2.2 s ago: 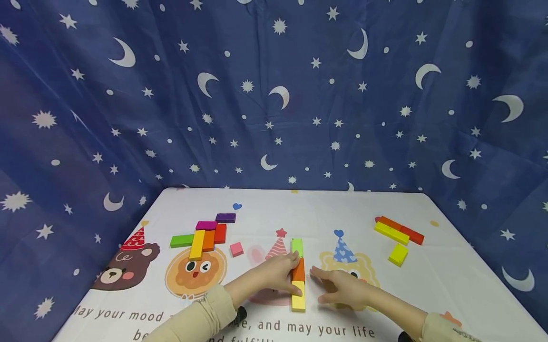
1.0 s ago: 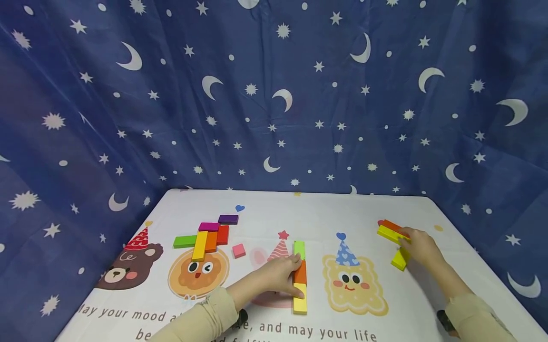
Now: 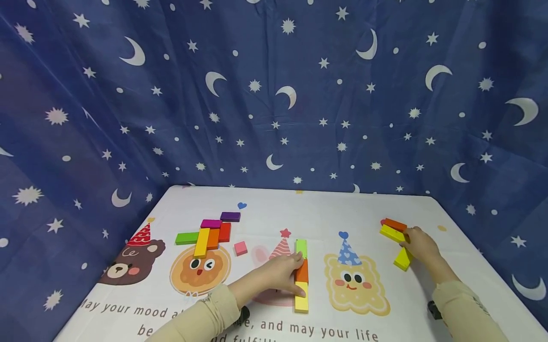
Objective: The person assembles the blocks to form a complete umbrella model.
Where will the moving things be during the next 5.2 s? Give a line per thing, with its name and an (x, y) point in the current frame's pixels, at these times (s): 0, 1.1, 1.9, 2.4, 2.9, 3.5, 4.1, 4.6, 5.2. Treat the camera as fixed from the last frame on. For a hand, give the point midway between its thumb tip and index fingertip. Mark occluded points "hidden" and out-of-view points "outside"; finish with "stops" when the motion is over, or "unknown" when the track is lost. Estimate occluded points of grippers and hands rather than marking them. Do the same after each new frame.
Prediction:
long bright yellow block: (394, 234) (385, 233) (361, 227) (344, 225) (334, 228) (321, 230) (314, 235) stops
right hand: (403, 240) (391, 238) (367, 229) (350, 227) (339, 228) (327, 231) (319, 236) stops

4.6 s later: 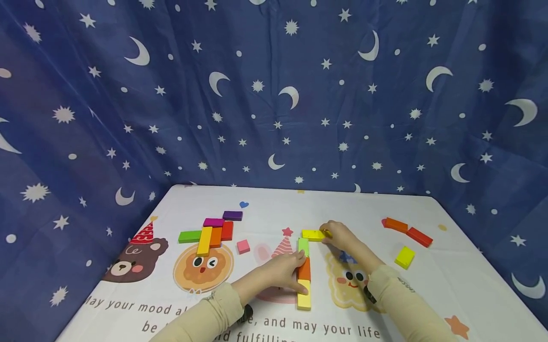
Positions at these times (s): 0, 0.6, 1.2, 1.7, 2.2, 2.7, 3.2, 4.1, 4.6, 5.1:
right hand: (320, 236) (322, 237) (322, 238) (320, 238) (318, 235) (313, 242) (313, 242) (310, 242) stops

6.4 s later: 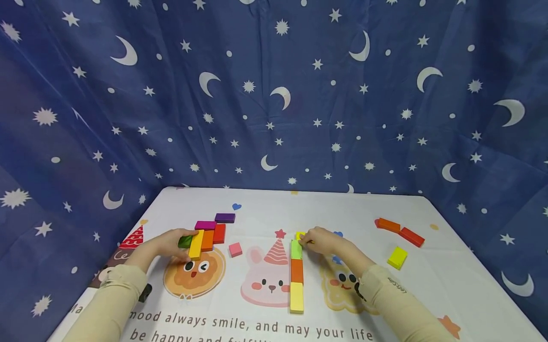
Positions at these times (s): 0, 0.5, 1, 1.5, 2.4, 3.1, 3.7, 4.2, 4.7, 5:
long golden yellow block: (196, 244) (197, 244) (198, 245) (197, 248) (198, 247) (231, 237) (256, 236) (267, 234) (276, 231) (280, 231)
green block: (185, 241) (186, 242) (188, 242) (184, 244) hidden (170, 246) stops
left hand: (194, 247) (194, 245) (199, 246) (197, 249) (193, 246) (227, 237) (252, 237) (262, 235) (271, 232) (274, 232)

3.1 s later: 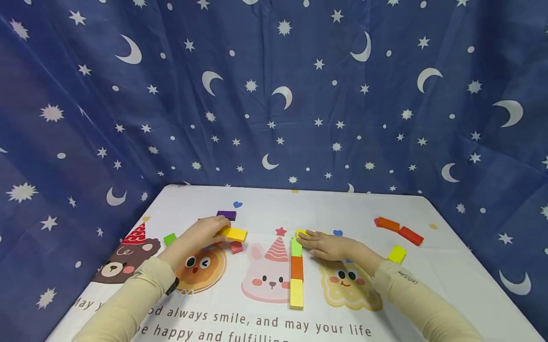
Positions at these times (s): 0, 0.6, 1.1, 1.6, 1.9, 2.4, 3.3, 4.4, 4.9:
long golden yellow block: (232, 234) (257, 234) (267, 231) (277, 229) (280, 229) (286, 233) (287, 233) (285, 233) (278, 232)
left hand: (228, 235) (253, 235) (263, 232) (272, 230) (275, 230) (280, 234) (279, 234) (281, 232) (302, 244)
right hand: (302, 246) (305, 247) (304, 248) (303, 248) (303, 248) (303, 248) (302, 248) (312, 235) (328, 231)

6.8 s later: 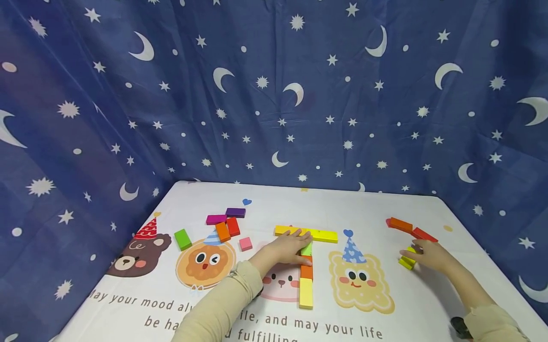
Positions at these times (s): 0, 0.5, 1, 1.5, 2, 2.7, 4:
short yellow block: (408, 258) (408, 256) (409, 258) (410, 258) (407, 256) (384, 247) (349, 229)
right hand: (405, 248) (408, 258) (408, 261) (408, 260) (405, 259) (382, 249) (347, 230)

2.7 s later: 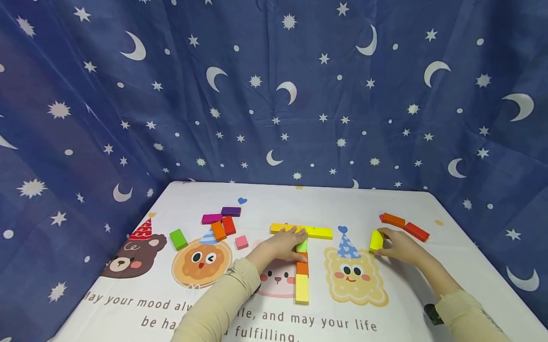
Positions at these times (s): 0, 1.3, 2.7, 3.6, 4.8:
short yellow block: (377, 241) (343, 225) (337, 228) stops
right hand: (375, 244) (341, 226) (333, 230) stops

